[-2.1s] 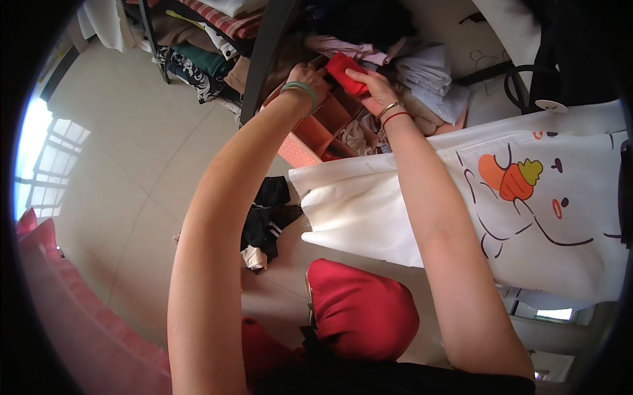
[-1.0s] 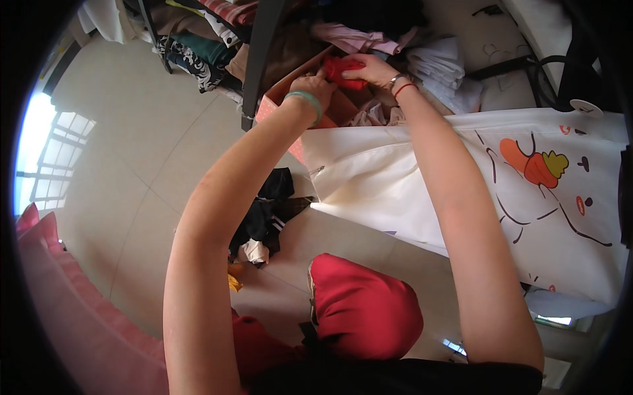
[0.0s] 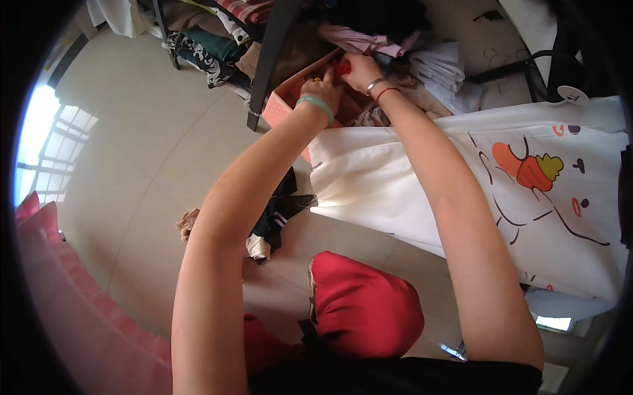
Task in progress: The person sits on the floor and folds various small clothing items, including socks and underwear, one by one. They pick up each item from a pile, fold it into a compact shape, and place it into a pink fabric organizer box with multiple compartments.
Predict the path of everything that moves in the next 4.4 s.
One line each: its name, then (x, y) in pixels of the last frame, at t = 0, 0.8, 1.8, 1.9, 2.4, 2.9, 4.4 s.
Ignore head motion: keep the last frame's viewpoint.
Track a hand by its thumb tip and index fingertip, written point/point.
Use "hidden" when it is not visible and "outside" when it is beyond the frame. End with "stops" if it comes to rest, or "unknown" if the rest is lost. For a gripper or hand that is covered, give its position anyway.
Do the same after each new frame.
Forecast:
red rolled socks: (342, 69) (359, 85) (356, 82) (355, 82) (356, 90) stops
red socks with gold emblem: hidden hidden hidden hidden hidden (363, 152) (337, 119)
left hand: (333, 94)/(339, 89) (364, 136)/(371, 104) (361, 119)/(363, 101) (360, 120)/(362, 101) (386, 149)/(400, 127) (407, 171)/(417, 153) (327, 104)/(325, 101)
right hand: (343, 75)/(342, 64) (368, 85)/(366, 73) (360, 84)/(360, 79) (359, 85)/(357, 79) (419, 94)/(424, 100) (426, 114)/(431, 118) (343, 87)/(332, 96)

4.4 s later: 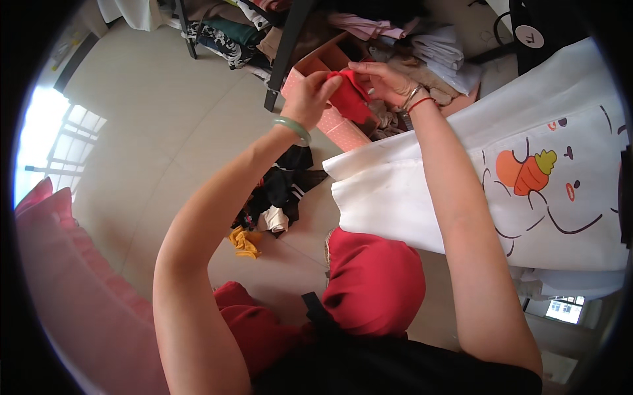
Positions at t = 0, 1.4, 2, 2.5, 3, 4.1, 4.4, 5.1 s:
red socks with gold emblem: (348, 96) (260, 157) (225, 141) (240, 127) (244, 121) (240, 129) (246, 131) (242, 135)
left hand: (340, 80)/(337, 79) (252, 147)/(253, 142) (224, 118)/(233, 118) (214, 104)/(218, 102) (232, 101)/(237, 96) (217, 93)/(231, 90) (221, 95)/(236, 91) (215, 95)/(217, 77)
right hand: (353, 66)/(343, 74) (262, 143)/(261, 127) (231, 138)/(233, 111) (245, 99)/(250, 93) (245, 84)/(249, 67) (246, 98)/(245, 87) (244, 97)/(243, 85) (251, 93)/(251, 87)

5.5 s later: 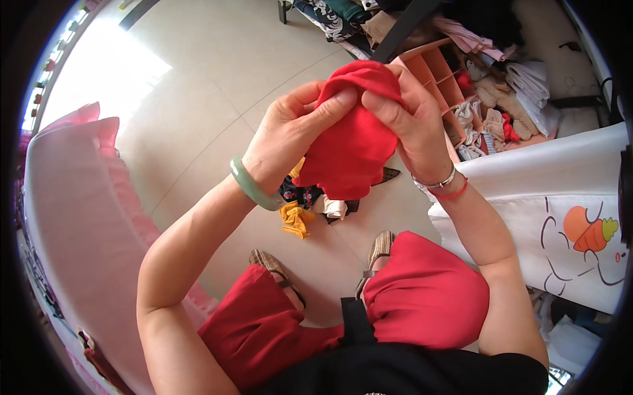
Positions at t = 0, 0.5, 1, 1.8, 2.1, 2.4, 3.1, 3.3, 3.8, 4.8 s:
red socks with gold emblem: (351, 133) (347, 148) (334, 177) (333, 191) (333, 182) (328, 181) (334, 185) (333, 187) (303, 122) (326, 144)
left hand: (345, 96)/(355, 92) (324, 117)/(345, 127) (325, 147)/(340, 144) (317, 175)/(328, 167) (333, 186)/(343, 170) (327, 174)/(326, 151) (329, 180)/(330, 159) (321, 175)/(334, 159) (300, 136)/(292, 111) (331, 132)/(297, 65)
right hand: (368, 96)/(361, 76) (388, 125)/(366, 127) (374, 154)/(345, 159) (351, 172)/(341, 162) (367, 161)/(340, 164) (376, 148)/(352, 116) (349, 174)/(338, 159) (350, 170)/(336, 157) (337, 137)/(339, 105) (354, 139)/(347, 72)

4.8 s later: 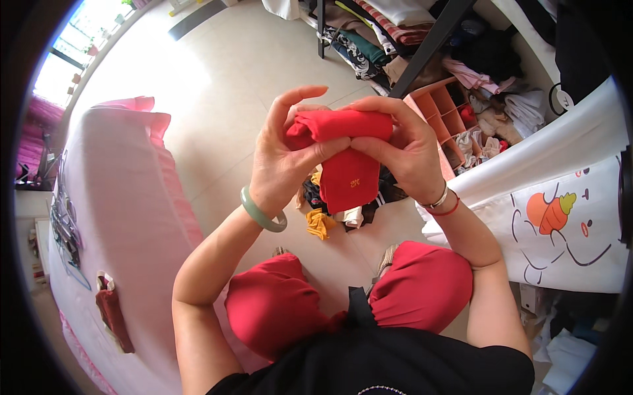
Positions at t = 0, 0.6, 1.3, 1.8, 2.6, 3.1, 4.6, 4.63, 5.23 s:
red socks with gold emblem: (344, 143) (349, 157) (344, 156) (347, 160) (362, 147) (376, 137) (491, 120) (489, 120) (475, 125)
left hand: (347, 136)/(332, 101) (332, 147)/(335, 132) (341, 159)/(331, 127) (337, 171)/(339, 132) (361, 165)/(350, 123) (360, 136)/(363, 132) (457, 130)/(466, 123) stops
right hand: (359, 142)/(357, 107) (363, 147)/(361, 125) (379, 135)/(361, 114) (373, 156)/(364, 134) (367, 170)/(368, 119) (378, 143)/(381, 126) (483, 121)/(499, 120) (481, 122)/(496, 120) (474, 130)/(477, 119)

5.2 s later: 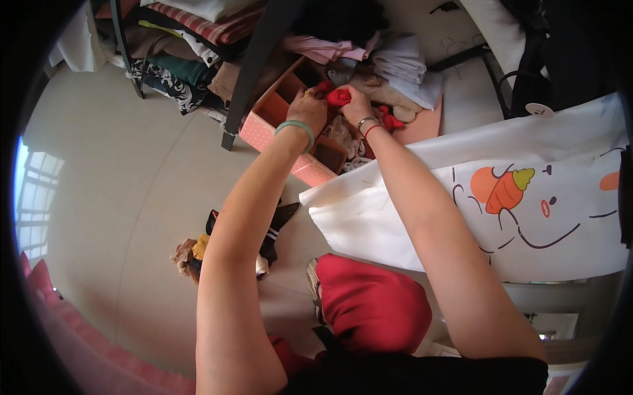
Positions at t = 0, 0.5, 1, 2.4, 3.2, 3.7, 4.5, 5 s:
left hand: (318, 109)/(322, 103) (321, 107)/(329, 88) (326, 119)/(331, 99) (289, 65)/(319, 68) (180, 214)/(216, 200) (188, 259)/(211, 244) (178, 262)/(195, 249) (187, 250)/(201, 238)
right hand: (338, 104)/(337, 90) (340, 91)/(342, 79) (335, 106)/(331, 102) (389, 98)/(358, 82) (279, 174)/(239, 182) (243, 207)/(218, 221) (228, 227)/(219, 213) (227, 217)/(220, 203)

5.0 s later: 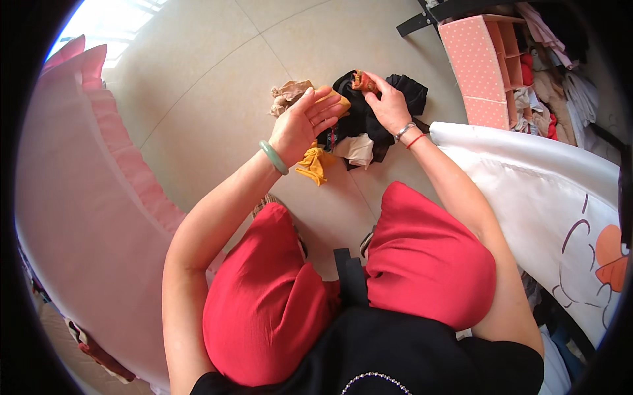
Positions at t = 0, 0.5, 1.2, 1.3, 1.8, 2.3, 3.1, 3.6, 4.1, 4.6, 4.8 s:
black socks with red and gold pattern: (362, 84) (383, 73) (385, 94) (385, 94) (346, 88) (356, 84) (351, 81) (338, 72) (381, 70) (388, 72) (396, 76)
left hand: (312, 89)/(331, 89) (364, 75)/(356, 62) (368, 113)/(362, 114) (373, 112)/(368, 114) (324, 65)/(344, 76) (316, 61)/(329, 70) (313, 56)/(332, 60) (311, 52)/(326, 50) (374, 86)/(378, 87) (381, 72)/(382, 71) (378, 75)/(382, 76)
right hand: (368, 91)/(368, 74) (408, 61)/(389, 59) (412, 64)/(406, 62) (411, 64)/(404, 63) (381, 85)/(380, 83) (417, 81)/(411, 84) (389, 111)/(388, 99) (390, 114)/(387, 103) (404, 63)/(404, 66) (407, 72)/(415, 53) (423, 64)/(429, 56)

